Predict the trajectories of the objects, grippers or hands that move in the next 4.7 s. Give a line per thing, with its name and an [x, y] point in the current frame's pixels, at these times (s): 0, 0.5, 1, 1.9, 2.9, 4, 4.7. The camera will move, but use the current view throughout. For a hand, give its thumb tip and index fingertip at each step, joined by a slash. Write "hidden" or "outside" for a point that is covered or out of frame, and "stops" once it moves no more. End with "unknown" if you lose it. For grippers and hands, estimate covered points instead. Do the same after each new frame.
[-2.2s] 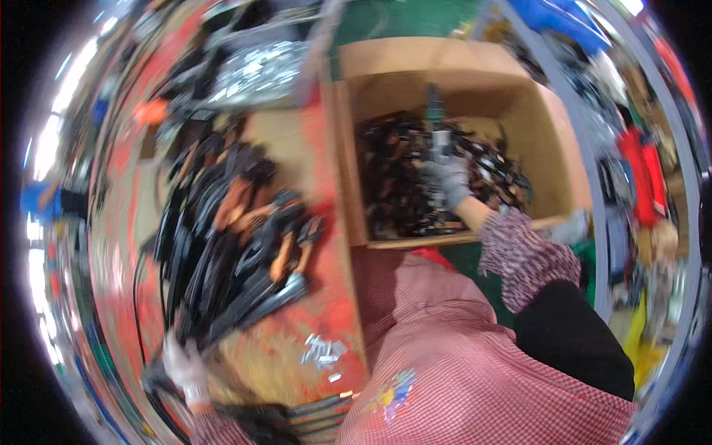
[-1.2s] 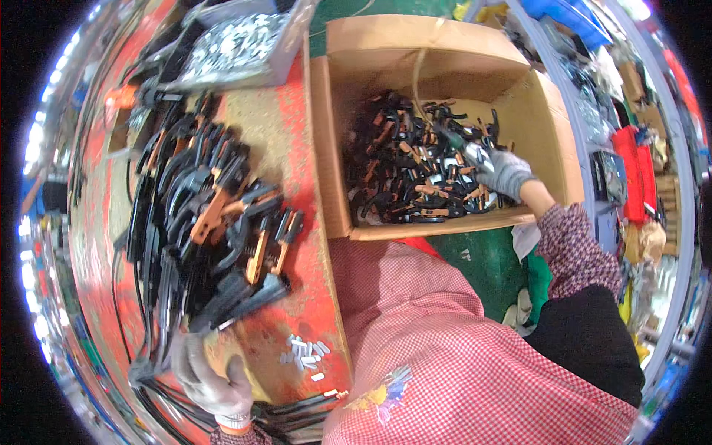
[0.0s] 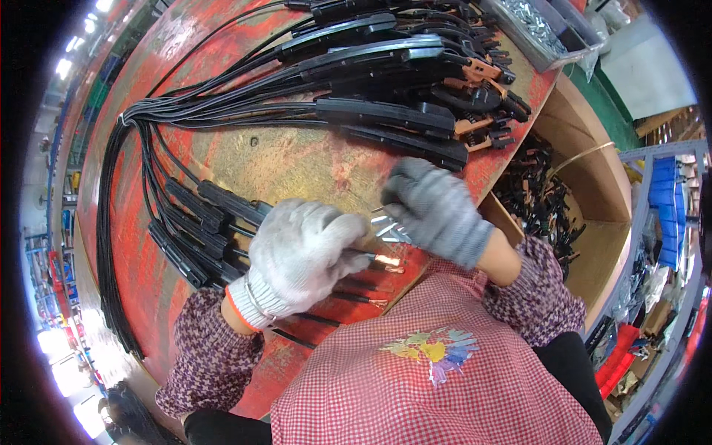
silver pneumatic screwdriver: hidden hidden hidden hidden [564, 187] [564, 187] [546, 220]
black cable with plastic handle: [234, 202] [244, 189] [241, 185] [273, 173] [257, 179] [246, 175] [261, 175]
copper and black clamp head: hidden hidden hidden [524, 192] [451, 217] [424, 201] [435, 191]
small silver metal sleeve: [379, 210] [396, 209] [401, 205] [385, 188] [402, 192] hidden hidden
left hand: [350, 260]/[356, 233] [369, 221]/[377, 202] [384, 221]/[380, 225] [377, 187]/[376, 192] [385, 201]/[391, 191] [371, 220]/[367, 201] [419, 224]/[404, 188]
right hand: [394, 207]/[392, 193] [409, 219]/[409, 210] [433, 177]/[428, 162] [511, 193]/[522, 184] [426, 234]/[432, 204] [425, 207]/[419, 183] [532, 242]/[547, 230]

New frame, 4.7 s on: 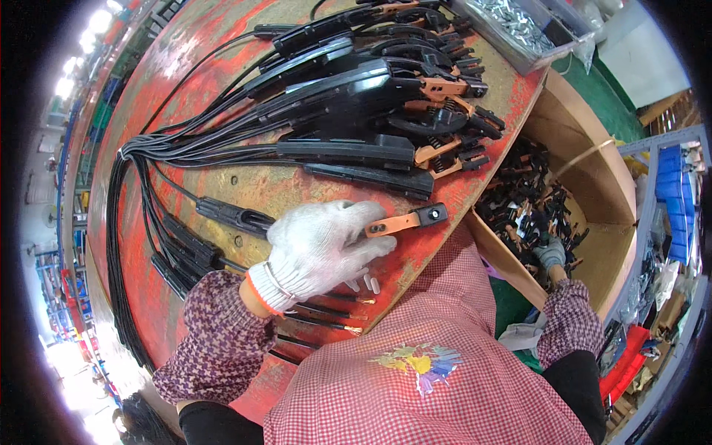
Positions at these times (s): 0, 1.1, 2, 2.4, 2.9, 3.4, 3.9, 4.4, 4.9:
silver pneumatic screwdriver: [547, 228] [555, 193] [537, 259] [529, 229] [569, 254] [572, 212] [540, 192] [534, 209] [526, 233]
black cable with plastic handle: [236, 217] [235, 215] [235, 215] [237, 211] [232, 214] [346, 183] [344, 181] [338, 140] [338, 140]
black cable with plastic handle: hidden hidden hidden hidden hidden hidden hidden [181, 228] [186, 244]
copper and black clamp head: [405, 221] [410, 221] [401, 229] [406, 224] [407, 224] [425, 218] [428, 203] [433, 143] [433, 143]
left hand: [388, 256]/[375, 219] [388, 245]/[380, 219] [391, 244]/[376, 225] [390, 244]/[378, 223] [375, 237]/[364, 217] [348, 206]/[355, 160] [357, 207]/[362, 148] [312, 200]/[318, 147] [300, 304]/[291, 286]
right hand: [534, 250]/[550, 237] [552, 172]/[564, 103] [484, 249]/[527, 162] [482, 229]/[534, 152] [514, 256]/[563, 173] [551, 213]/[561, 208] [539, 201]/[552, 189] [422, 217]/[421, 200] [356, 271]/[352, 249]

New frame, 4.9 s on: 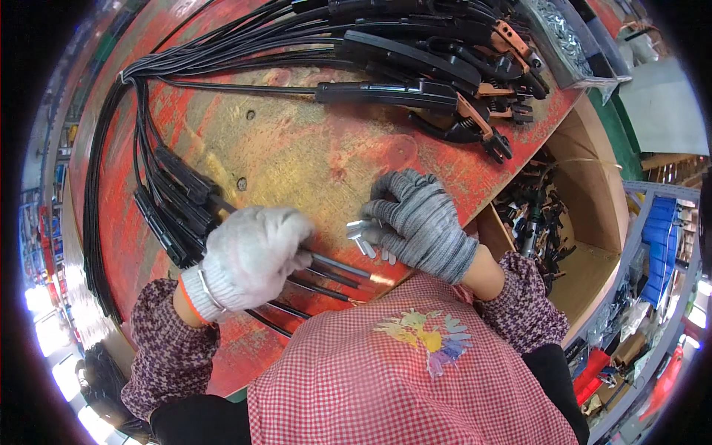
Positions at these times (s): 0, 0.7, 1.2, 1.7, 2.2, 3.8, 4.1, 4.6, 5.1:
black cable with plastic handle: [184, 176] [201, 154] [202, 151] [199, 155] [196, 157] [220, 148] [238, 141] [241, 140] [223, 142]
copper and black clamp head: hidden hidden hidden hidden hidden hidden hidden [511, 225] [595, 233]
small silver metal sleeve: hidden hidden [414, 190] [414, 190] [406, 192] [415, 175] [409, 175] [403, 174] [414, 172]
left hand: [304, 263]/[298, 242] [414, 182]/[411, 169] [405, 176]/[408, 169] [397, 185]/[401, 173] [396, 182]/[401, 167] [399, 178]/[392, 190] [395, 176]/[389, 192] [389, 173]/[385, 188] [397, 175]/[390, 187]
right hand: [371, 237]/[370, 213] [384, 246]/[389, 224] [441, 211]/[448, 196] [425, 212]/[431, 200] [413, 202]/[421, 190] [502, 182]/[508, 170] [527, 218]/[532, 218] [498, 235]/[504, 224] [569, 250]/[581, 235]

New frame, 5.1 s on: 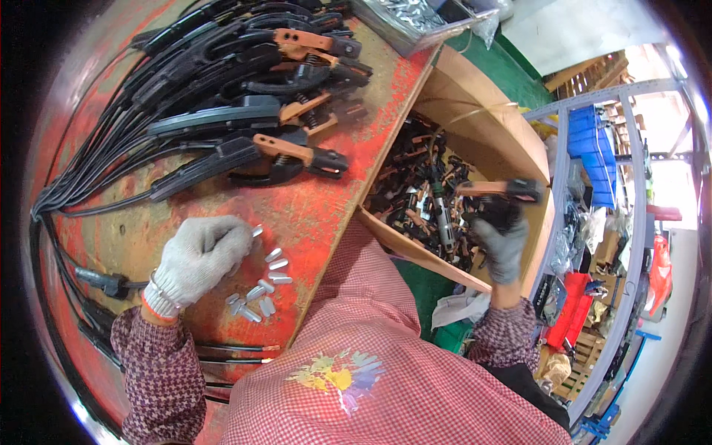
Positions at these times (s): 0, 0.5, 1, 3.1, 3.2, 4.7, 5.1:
silver pneumatic screwdriver: [443, 219] hidden hidden [464, 164] [441, 172] [379, 184] [423, 196]
black cable with plastic handle: [102, 281] [87, 303] [89, 299] [95, 283] stops
copper and black clamp head: [500, 190] [349, 236] [342, 226] [301, 209] [300, 208] [294, 216] [299, 208]
small silver metal sleeve: [257, 230] [227, 278] [236, 279] hidden hidden hidden hidden
left hand: [245, 238]/[250, 249] [234, 283]/[255, 268] [238, 287]/[258, 268] [279, 246]/[265, 211] [280, 245]/[265, 210] [276, 237]/[257, 223] [278, 237]/[265, 210]
right hand: [474, 222]/[485, 198] [308, 291]/[302, 237] [313, 267]/[297, 227] [515, 130]/[484, 97] [497, 133]/[461, 98] [273, 221]/[286, 140] [340, 218]/[357, 113]

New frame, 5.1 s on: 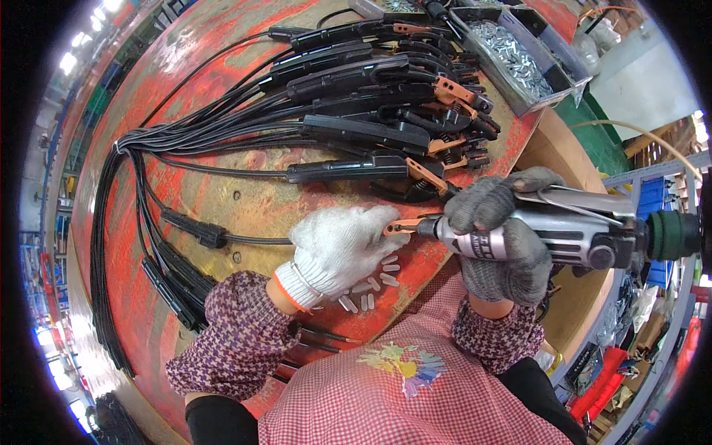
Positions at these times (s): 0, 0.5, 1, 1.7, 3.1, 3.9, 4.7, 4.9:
silver pneumatic screwdriver: [545, 234] [531, 224] [598, 280] [528, 254] [511, 266] stops
black cable with plastic handle: [194, 228] [195, 226] [194, 229] [230, 159] [348, 201] stops
black cable with plastic handle: hidden hidden hidden [207, 286] [189, 266] [211, 232] stops
copper and black clamp head: [414, 227] [412, 230] [414, 242] [463, 138] [446, 195] stops
left hand: [397, 245]/[391, 221] [404, 244]/[386, 228] [395, 262]/[389, 237] [221, 175]/[209, 146] [298, 342]/[296, 322] [377, 280]/[391, 259] [381, 286]/[381, 283] [384, 285]/[378, 287]
right hand: [511, 235]/[518, 172] [468, 229]/[479, 178] [561, 283]/[568, 226] [520, 257]/[530, 253] [403, 266]/[407, 254] [416, 272]/[417, 265] [398, 296]/[398, 260] [397, 297]/[394, 263]

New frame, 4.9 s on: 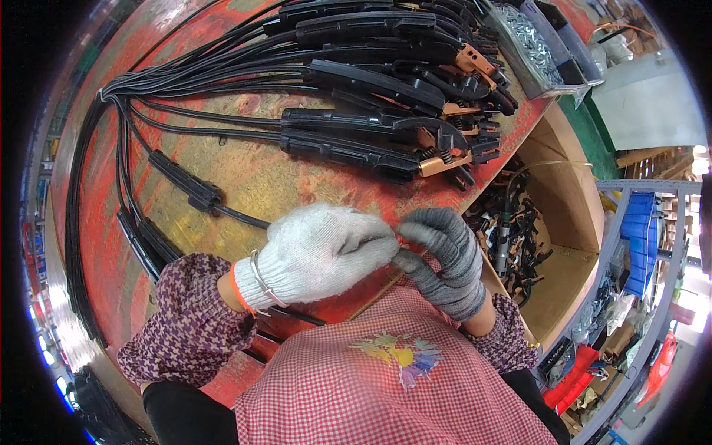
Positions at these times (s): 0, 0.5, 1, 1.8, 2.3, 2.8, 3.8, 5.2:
black cable with plastic handle: [186, 181] [183, 184] [177, 187] [195, 191] [202, 180] [201, 177] [189, 178] [184, 188]
copper and black clamp head: hidden hidden hidden hidden hidden [512, 200] [429, 256] [419, 235]
small silver metal sleeve: hidden hidden [395, 230] [381, 195] [380, 218] [390, 224] [399, 253] hidden
left hand: [381, 250]/[373, 252] [384, 256]/[377, 259] [375, 232]/[376, 243] [377, 200]/[369, 219] [381, 216]/[369, 229] [390, 220]/[380, 231] [383, 265]/[389, 256] [397, 264]/[385, 233]
right hand: [392, 265]/[395, 226] [387, 261]/[394, 238] [408, 253]/[414, 232] [372, 267]/[386, 220] [476, 218]/[486, 203] [511, 197]/[511, 197] [409, 268]/[408, 237] [492, 245]/[507, 238]

